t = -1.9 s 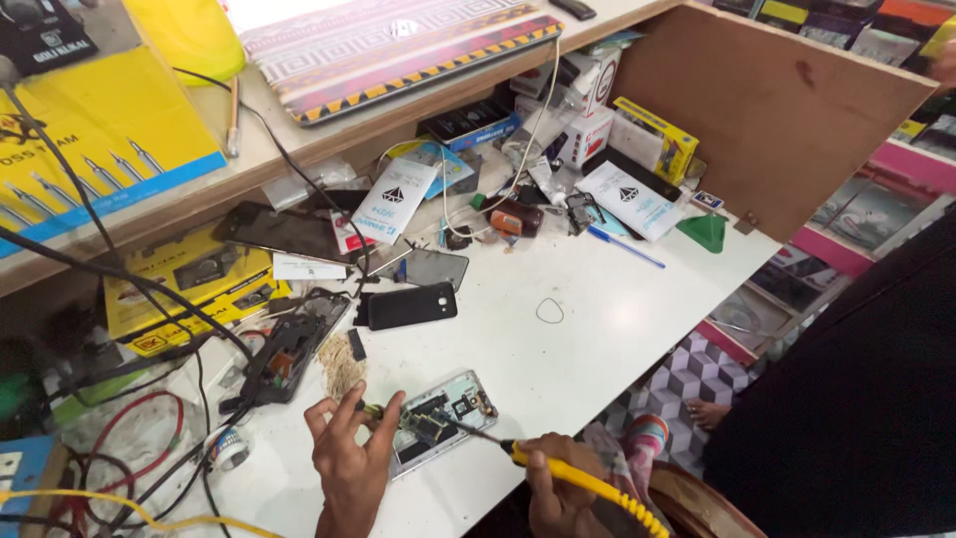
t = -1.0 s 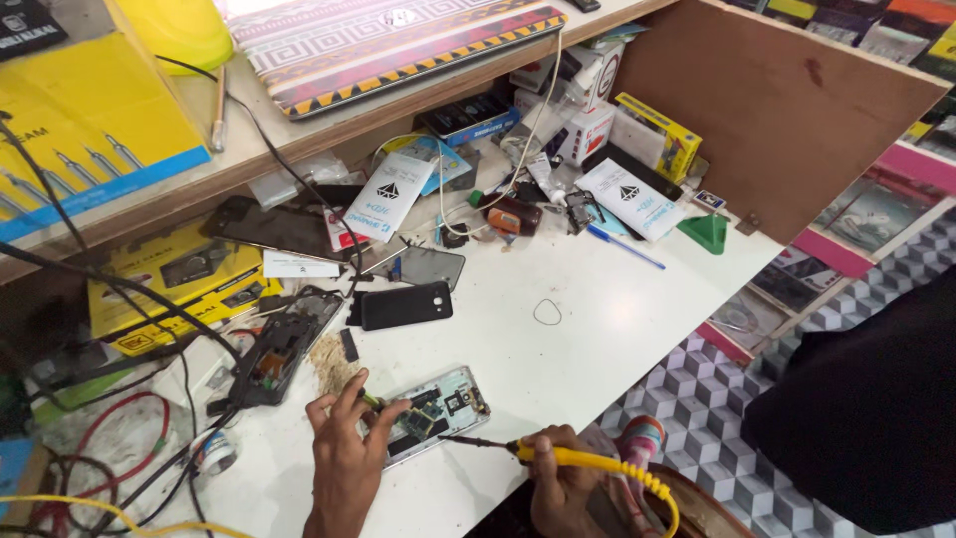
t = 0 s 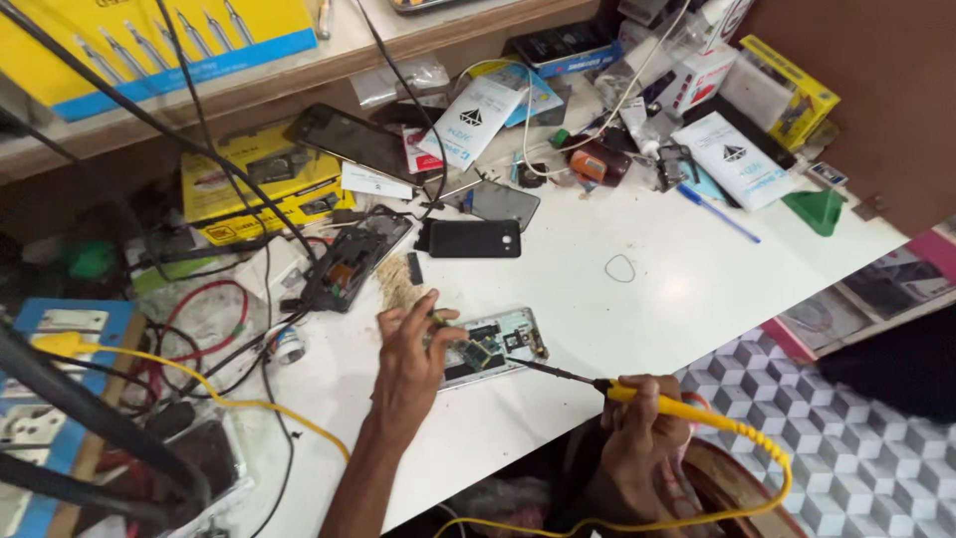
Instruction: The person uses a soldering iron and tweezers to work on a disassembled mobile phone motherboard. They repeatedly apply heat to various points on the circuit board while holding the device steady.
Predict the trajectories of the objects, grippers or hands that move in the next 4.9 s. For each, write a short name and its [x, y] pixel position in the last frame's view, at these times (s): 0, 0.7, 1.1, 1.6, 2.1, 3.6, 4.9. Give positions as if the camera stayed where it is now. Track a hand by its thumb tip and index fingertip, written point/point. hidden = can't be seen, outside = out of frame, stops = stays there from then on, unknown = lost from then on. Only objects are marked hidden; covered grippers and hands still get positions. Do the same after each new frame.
yellow soldering iron: [635, 395] [592, 398] [588, 406] [636, 389] [612, 378] [617, 334] [567, 387]
opened white phone frame: [487, 347] [492, 362] [497, 374] [497, 373] [495, 383] [493, 369] hidden
phone motherboard with shielded chips: [478, 351] [472, 371] [475, 389] [481, 378] [476, 386] [482, 376] [482, 376]
left hand: [446, 335]/[436, 301] [451, 334]/[436, 300] [443, 339]/[417, 301] [449, 337]/[423, 302] [455, 342]/[434, 302] [440, 342]/[417, 308] [452, 324]/[436, 302]
right hand: [644, 399]/[625, 401] [588, 379]/[580, 391] [577, 384]/[570, 394] [639, 381]/[619, 383] [630, 358]/[602, 372] [635, 316]/[605, 332] [591, 341]/[572, 355]

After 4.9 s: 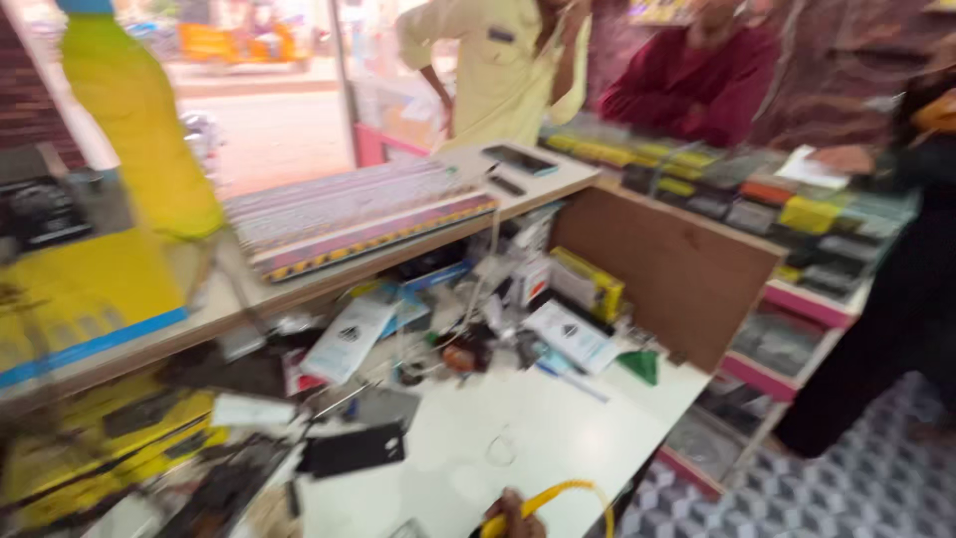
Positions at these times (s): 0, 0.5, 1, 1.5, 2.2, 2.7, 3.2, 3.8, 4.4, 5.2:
yellow soldering iron: [500, 523] [524, 462] [530, 459] [531, 460] [537, 477] [524, 480] [524, 467] [535, 465] [523, 466] [550, 477]
black and green screwdriver: hidden [350, 493] [371, 486] [367, 490] [368, 495] [367, 492] [368, 472] hidden hidden hidden
left hand: [377, 473]/[359, 453] [366, 489]/[338, 458] [375, 493]/[360, 457] [381, 492]/[359, 453] [374, 506]/[355, 469] [382, 494]/[364, 454] [384, 502]/[361, 466] [381, 468]/[362, 437] [390, 476]/[372, 448] unknown
right hand: [517, 468]/[501, 486] [533, 435]/[517, 457] [536, 433]/[521, 457] [533, 433]/[517, 459] [539, 449]/[523, 477] [536, 447]/[517, 474] [532, 454]/[523, 462] [532, 429]/[517, 449] [529, 440]/[512, 464] [561, 450]/[539, 451]

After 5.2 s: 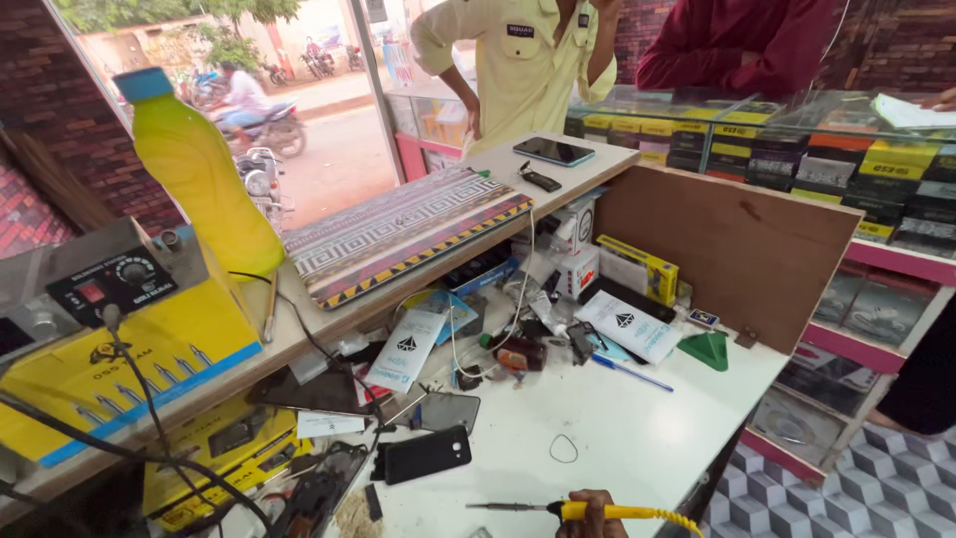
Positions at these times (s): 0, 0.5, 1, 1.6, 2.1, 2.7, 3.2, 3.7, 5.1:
yellow soldering iron: [586, 511] [572, 490] [537, 490] [567, 534] outside outside outside outside outside
right hand: [594, 482]/[572, 484] [559, 483]/[565, 477] [518, 491]/[521, 471] [566, 511]/[556, 526] [548, 534]/outside [554, 524]/outside [552, 527]/outside [542, 537]/outside [550, 530]/outside

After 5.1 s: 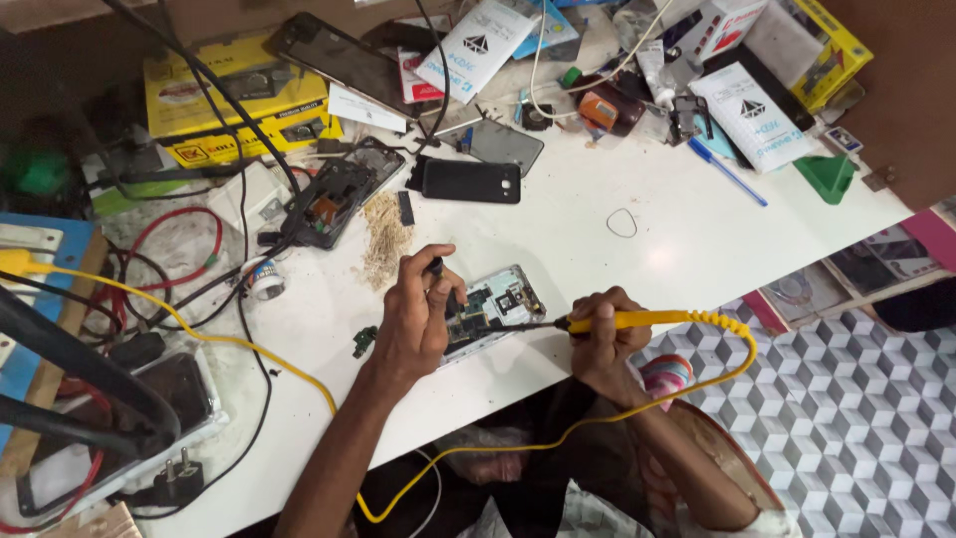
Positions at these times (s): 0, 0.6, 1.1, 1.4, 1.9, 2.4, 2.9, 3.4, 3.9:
yellow soldering iron: [596, 321] [597, 319] [593, 325] [590, 320] [589, 328] [608, 306] [609, 317] [606, 318] [594, 317]
black and green screwdriver: [442, 281] [445, 284] [444, 284] [444, 285] [451, 284] [390, 356] [408, 331] [398, 327] [377, 357]
left hand: [445, 278]/[448, 249] [448, 278]/[451, 248] [445, 282]/[449, 256] [452, 282]/[457, 255] [452, 289]/[467, 249] [394, 352]/[395, 339] [404, 328]/[409, 323] [401, 330]/[403, 324] [393, 329]/[400, 321]
right hand: [609, 302]/[585, 317] [610, 300]/[586, 315] [602, 306]/[581, 319] [597, 300]/[580, 315] [595, 308]/[576, 322] [634, 289]/[603, 301] [632, 294]/[603, 309] [625, 300]/[595, 316] [606, 299]/[579, 312]

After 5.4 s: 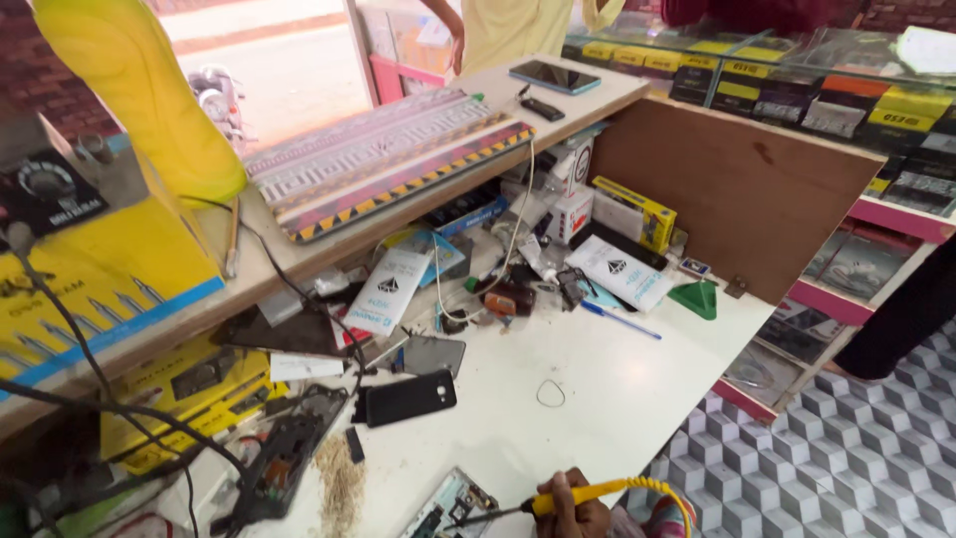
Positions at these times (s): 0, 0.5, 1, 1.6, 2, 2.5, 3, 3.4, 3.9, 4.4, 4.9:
yellow soldering iron: [557, 499] [559, 515] [564, 503] [566, 498] [571, 508] [571, 508] [573, 512] [577, 514] [575, 492] [582, 494] [584, 490]
opened white phone frame: [450, 511] [450, 511] [450, 511] [450, 511] [450, 511] [450, 511] [450, 511] [450, 511] [450, 511] [446, 534] [445, 526]
right hand: [563, 475]/[550, 493] [564, 471]/[551, 489] [567, 478]/[552, 494] [572, 480]/[556, 498] [572, 478]/[563, 499] [577, 484]/[566, 506] [581, 488]/[572, 511] [586, 482]/[571, 504] [585, 475]/[569, 486] [590, 474]/[574, 485] [597, 473]/[579, 481]

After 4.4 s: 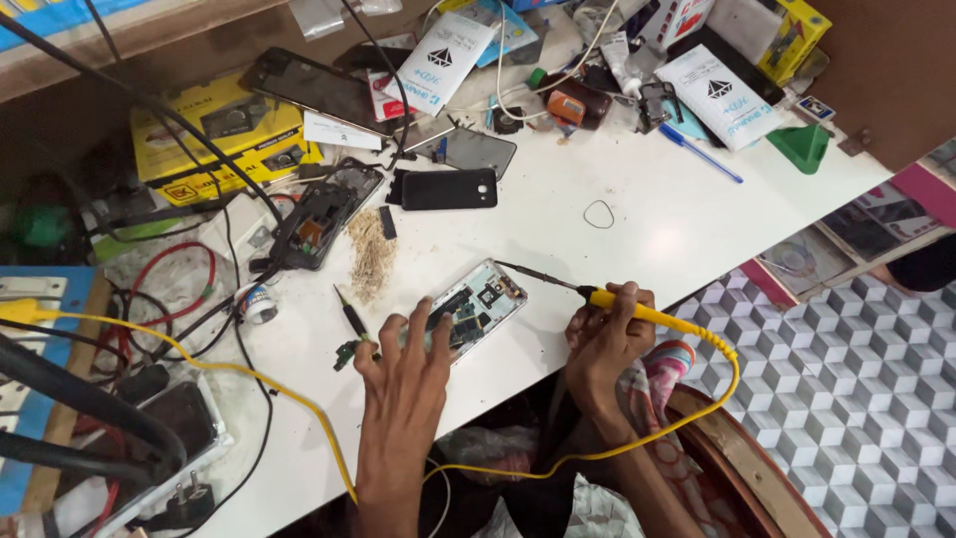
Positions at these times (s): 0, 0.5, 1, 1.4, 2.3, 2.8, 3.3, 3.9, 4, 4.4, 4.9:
yellow soldering iron: [617, 303] [619, 301] [629, 299] [637, 300] [635, 305] [632, 306] [624, 305] [600, 271] [601, 272] [632, 263] [630, 262]
phone motherboard with shielded chips: [463, 324] [466, 319] [503, 235] [543, 145] stops
small green circuit board: [345, 354] [345, 354] [345, 354] [345, 354] [343, 342] hidden hidden hidden hidden [447, 325] [448, 328]
left hand: [438, 366]/[439, 322] [433, 350]/[436, 315] [417, 322]/[433, 272] [465, 270]/[452, 229] [323, 371]/[322, 353] [436, 349]/[432, 329] [463, 365]/[437, 328] [432, 365]/[442, 324] [433, 358]/[441, 320] [427, 348]/[416, 302] [362, 357]/[376, 326]
right hand: [633, 286]/[610, 294] [639, 287]/[615, 292] [656, 289]/[628, 291] [664, 294]/[637, 290] [661, 294]/[636, 295] [657, 293]/[632, 294] [655, 294]/[623, 288] [597, 272]/[599, 257] [599, 272]/[599, 258] [642, 254]/[624, 246] [646, 252]/[619, 246]

